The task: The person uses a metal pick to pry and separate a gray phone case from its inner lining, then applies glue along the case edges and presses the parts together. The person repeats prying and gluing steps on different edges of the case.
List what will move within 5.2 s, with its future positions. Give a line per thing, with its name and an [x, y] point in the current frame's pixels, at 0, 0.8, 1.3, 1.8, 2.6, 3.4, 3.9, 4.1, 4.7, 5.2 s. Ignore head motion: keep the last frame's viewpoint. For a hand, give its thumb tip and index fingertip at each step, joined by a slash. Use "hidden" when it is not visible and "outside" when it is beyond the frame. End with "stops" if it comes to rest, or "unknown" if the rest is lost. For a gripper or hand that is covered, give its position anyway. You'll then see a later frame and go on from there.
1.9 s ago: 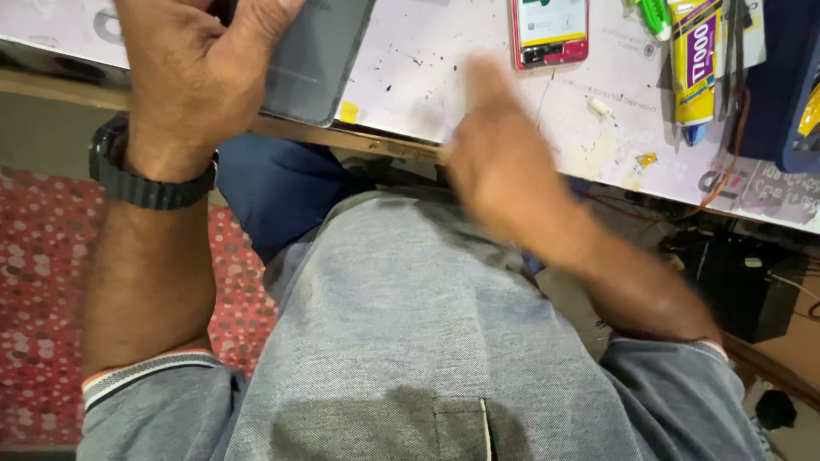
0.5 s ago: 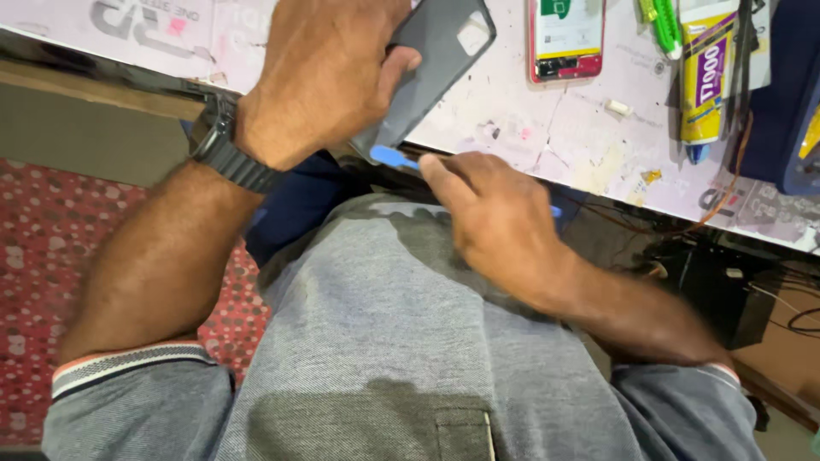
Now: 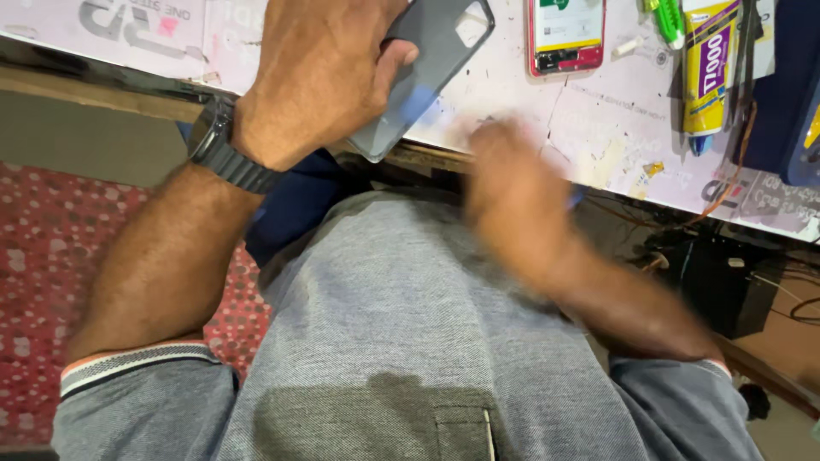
gray phone back cover: [413, 67] [416, 70] [396, 104] [397, 97] [362, 99] [344, 84] [341, 80] [344, 80] [351, 87] [352, 92]
blue toothbrush: [493, 154] [507, 148] [553, 123] [511, 149] [629, 119] [629, 119] [610, 135] [620, 137] stops
green utility knife: [668, 13] [668, 13] [668, 13] [668, 13] [668, 13] [668, 13] [668, 13] [655, 0] [595, 125] [568, 182]
left hand: [410, 56]/[404, 6] [416, 61]/[392, 34] [395, 101]/[366, 77] [402, 101]/[403, 62] [408, 146]/[413, 67] [398, 147]/[426, 77] [391, 142]/[426, 72] [394, 139]/[429, 75] [417, 121]/[433, 86] [419, 129]/[426, 96]
right hand: [468, 160]/[446, 132] [491, 166]/[472, 140] [517, 135]/[501, 112] [501, 153]/[488, 128] [684, 28]/[694, 9] [630, 61]/[645, 43] [617, 112]/[629, 100] [649, 42]/[661, 16] [609, 160]/[598, 124] [552, 192]/[531, 166]

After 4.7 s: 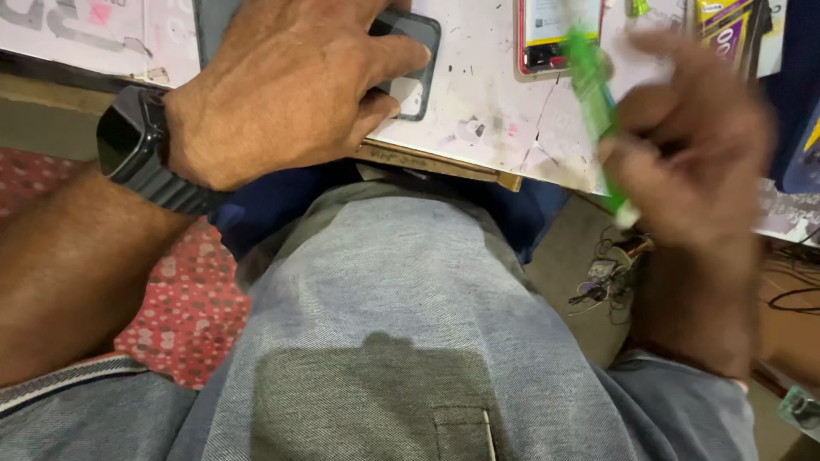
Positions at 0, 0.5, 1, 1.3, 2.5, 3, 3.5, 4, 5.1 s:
green utility knife: [597, 115] [566, 184] [720, 131] [691, 45] [680, 29] stops
metal tweezers: hidden hidden hidden [742, 59] [584, 157] [521, 133] [526, 122] [518, 137] [531, 130]
left hand: [397, 100]/[416, 60] [399, 110]/[408, 72] [404, 115]/[424, 70] [395, 112]/[417, 61] [404, 95]/[406, 59] [400, 90]/[395, 63] [398, 91]/[392, 65] [404, 92]/[395, 68] [403, 90]/[400, 63]
right hand: [606, 152]/[596, 112] [543, 187]/[523, 157] [666, 118]/[686, 105] [767, 45]/[764, 45] [551, 160]/[560, 146] [477, 123]/[504, 112] [485, 113]/[508, 104] [480, 120]/[506, 115] [487, 124]/[511, 116]

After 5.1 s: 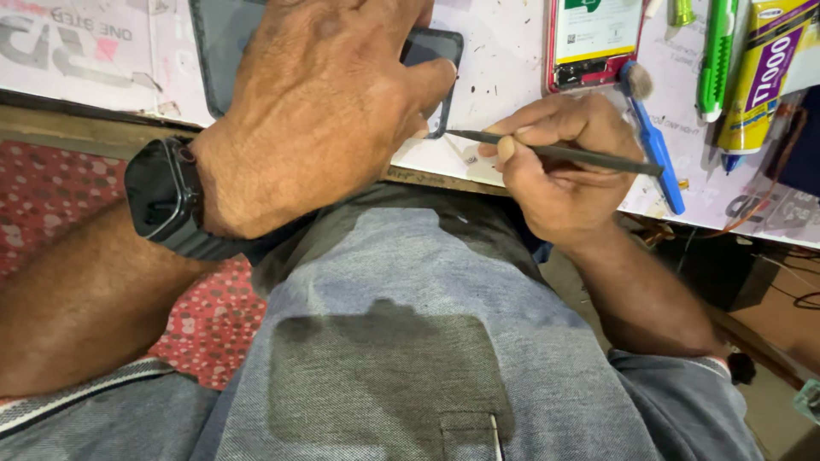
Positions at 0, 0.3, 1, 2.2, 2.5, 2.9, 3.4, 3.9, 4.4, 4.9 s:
gray phone back cover: [329, 70] [332, 67] [335, 63] [334, 70] [333, 67] [342, 61] [370, 43] [438, 83] [430, 123] [414, 125]
metal tweezers: [553, 151] [550, 158] [551, 161] [564, 140] [558, 158] [598, 177] [693, 71] stops
left hand: [415, 116]/[411, 88] [422, 123]/[416, 92] [426, 123]/[421, 89] [419, 124]/[430, 91] [424, 118]/[432, 84] [409, 97]/[444, 62] outside [421, 23]/outside [415, 64]/outside [402, 64]/[419, 4]
right hand: [505, 144]/[532, 136] [502, 139]/[529, 131] [501, 144]/[528, 140] [510, 129]/[534, 130] [506, 135]/[531, 133] [543, 161]/[567, 146] [547, 96]/[580, 40] [597, 21]/[566, 38] [572, 30]/[533, 50] [587, 19]/[589, 28]

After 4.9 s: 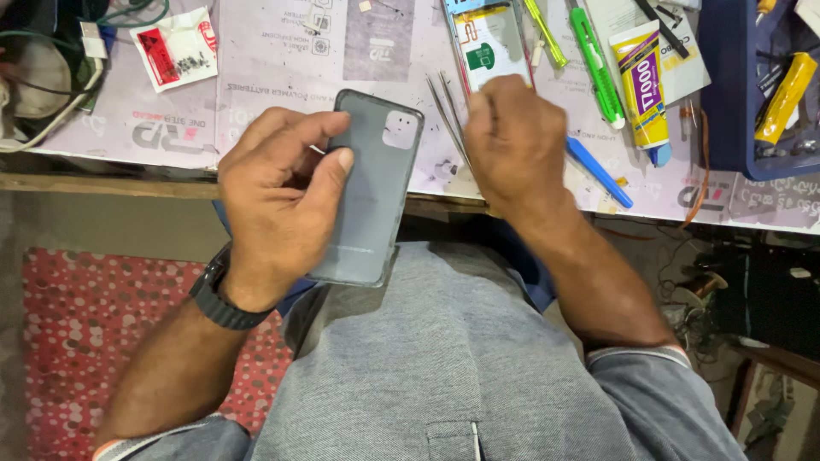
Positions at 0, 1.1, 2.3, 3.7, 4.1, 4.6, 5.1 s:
gray phone back cover: [363, 188] [388, 191] [355, 146] [384, 139] [390, 128] [383, 139] [376, 157]
yellow T7000 glue tube: [643, 87] [643, 87] [557, 162] [456, 108] [555, 82] [490, 118] [483, 124]
left hand: [347, 154]/[346, 121] [370, 149]/[349, 114] [381, 185]/[370, 116] [405, 178]/[400, 137] [454, 180]/[432, 119] [333, 190]/[319, 169] [371, 203]/[339, 144]
right hand: [477, 97]/[481, 102] [439, 105]/[450, 123] [516, 191]/[526, 196] [441, 121]/[453, 135] [546, 87]/[542, 80] [477, 126]/[481, 104] [487, 125]/[490, 104]

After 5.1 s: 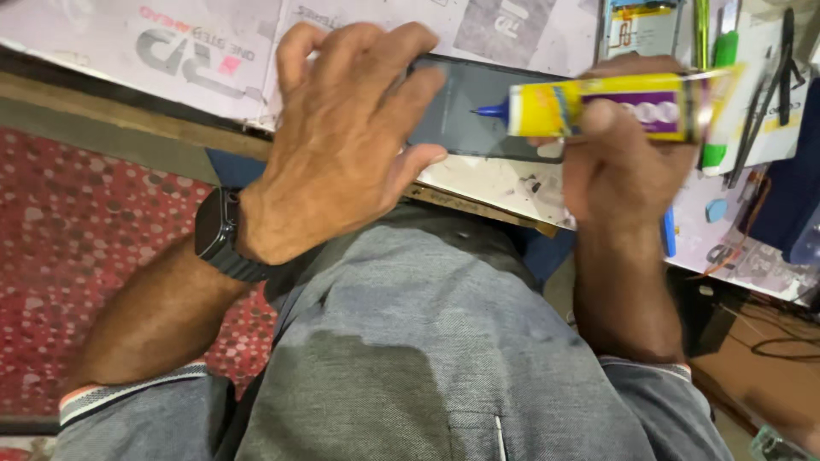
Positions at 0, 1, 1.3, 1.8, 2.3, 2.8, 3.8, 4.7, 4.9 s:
gray phone back cover: [474, 109] [479, 72] [472, 58] [438, 51] [446, 52] [454, 50] [441, 45] stops
yellow T7000 glue tube: [609, 109] [654, 142] [629, 111] [617, 123] [607, 142] [600, 139] [593, 138] [582, 152] [579, 149]
left hand: [438, 160]/[437, 79] [466, 65]/[447, 57] [448, 77]/[427, 4] [446, 79]/[439, 38] [443, 90]/[437, 39] [453, 89]/[441, 40] [446, 95]/[433, 38] [447, 88]/[429, 35] [449, 88]/[432, 35]
right hand: [610, 111]/[616, 87] [628, 150]/[630, 114] [620, 118]/[613, 94] [640, 118]/[604, 122] [610, 143]/[601, 131] [593, 139]/[582, 126] [593, 138]/[577, 131] [567, 150]/[581, 135] [560, 146]/[577, 135]

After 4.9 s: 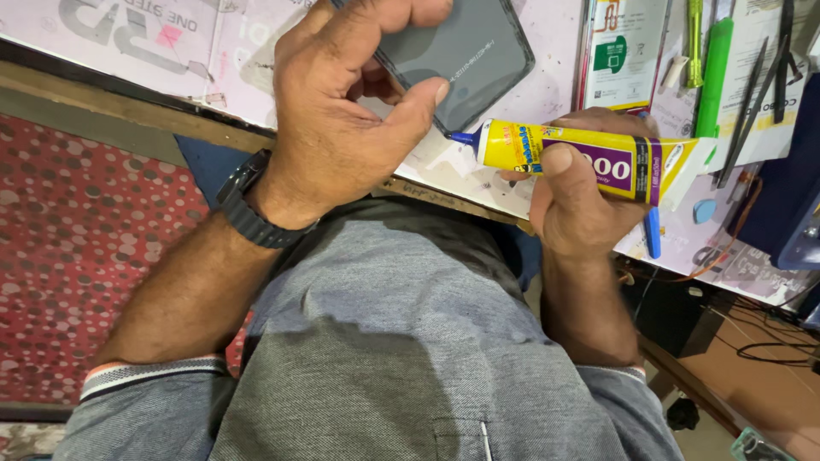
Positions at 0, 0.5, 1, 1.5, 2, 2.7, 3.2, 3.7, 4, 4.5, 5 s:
gray phone back cover: [436, 31] [436, 30] [439, 25] [442, 22] [434, 23] [427, 15] [422, 13] [422, 9] [421, 5] [415, 4] [415, 1]
yellow T7000 glue tube: [583, 159] [587, 159] [589, 157] [586, 157] [590, 153] [606, 138] [589, 146] [613, 132] [624, 130] [621, 129] [637, 123]
right hand: [562, 153]/[581, 141] [566, 153]/[586, 135] [572, 154]/[593, 137] [567, 150]/[592, 130] [572, 143]/[598, 124] [580, 129]/[600, 119] [550, 133]/[561, 132] [588, 120]/[603, 108] [600, 115]/[623, 94] [598, 110]/[617, 98] [611, 104]/[628, 93]

